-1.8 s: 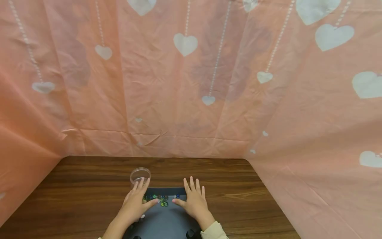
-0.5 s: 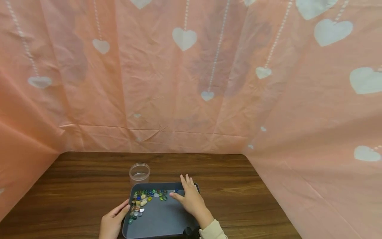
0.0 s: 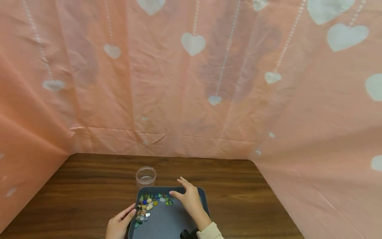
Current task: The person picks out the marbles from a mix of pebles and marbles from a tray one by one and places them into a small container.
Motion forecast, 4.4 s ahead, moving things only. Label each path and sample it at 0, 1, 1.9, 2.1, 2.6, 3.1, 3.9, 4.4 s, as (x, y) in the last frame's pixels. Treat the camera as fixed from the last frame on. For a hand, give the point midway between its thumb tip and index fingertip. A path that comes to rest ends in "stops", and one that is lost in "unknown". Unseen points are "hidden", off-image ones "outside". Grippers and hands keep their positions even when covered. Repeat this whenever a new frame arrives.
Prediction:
green glass marble: (171, 203) (171, 203) (171, 202) (170, 200) (169, 185) (162, 174) (150, 172) hidden
right hand: (176, 185) (174, 198) (174, 204) (173, 201) (173, 183) (167, 172) (152, 170) (149, 174)

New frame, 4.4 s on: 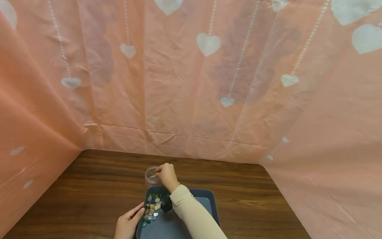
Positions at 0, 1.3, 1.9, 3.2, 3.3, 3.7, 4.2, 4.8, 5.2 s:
yellow-green glass marble: (176, 203) (176, 203) (176, 203) (178, 203) (178, 202) (176, 200) (176, 191) (179, 182) (177, 176)
right hand: (159, 174) (182, 178) (177, 192) (180, 203) (180, 203) (179, 201) (180, 190) (183, 181) (181, 175)

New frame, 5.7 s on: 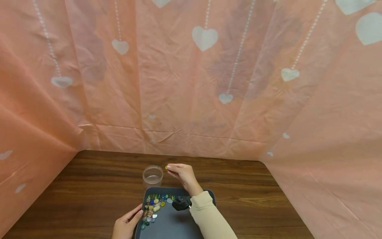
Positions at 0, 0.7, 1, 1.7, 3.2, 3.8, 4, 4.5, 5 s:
yellow-green glass marble: (167, 167) (156, 172) (157, 175) (159, 184) stops
dark glass marble: (175, 203) (175, 203) (175, 203) (175, 203) (175, 203) (177, 202) (177, 201) (176, 192) (174, 180)
right hand: (171, 166) (159, 171) (158, 173) (168, 171) (181, 200) (180, 203) (180, 202) (180, 191) (178, 179)

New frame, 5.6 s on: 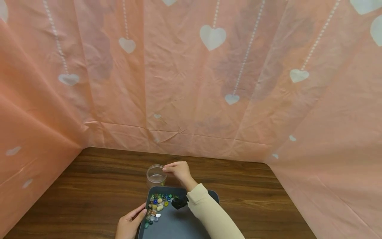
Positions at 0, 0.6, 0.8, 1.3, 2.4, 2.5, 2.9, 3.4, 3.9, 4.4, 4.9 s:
smoky clear glass marble: (182, 204) (182, 204) (182, 204) (182, 204) (182, 204) (182, 204) (182, 204) (182, 205) (180, 200) (178, 188) (172, 171)
right hand: (167, 168) (162, 171) (163, 171) (164, 170) (187, 186) (187, 189) (185, 199) (184, 204) (183, 200) (182, 188) (176, 170)

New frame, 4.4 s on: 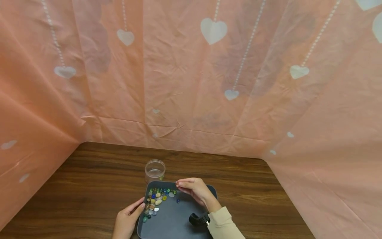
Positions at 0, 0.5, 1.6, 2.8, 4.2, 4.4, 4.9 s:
smoky clear glass marble: (177, 184) (171, 167) (156, 168) hidden hidden hidden hidden
right hand: (180, 183) (175, 166) (159, 168) (180, 174) (183, 197) (183, 200) (180, 198)

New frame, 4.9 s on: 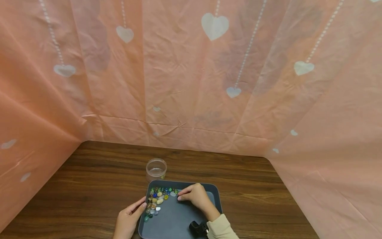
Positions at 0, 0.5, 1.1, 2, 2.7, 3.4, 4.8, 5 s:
blue glass marble: (178, 197) (179, 184) (174, 169) (159, 165) hidden hidden hidden hidden
right hand: (181, 197) (183, 184) (179, 168) (162, 164) (160, 166) (177, 176) (185, 198) (184, 198)

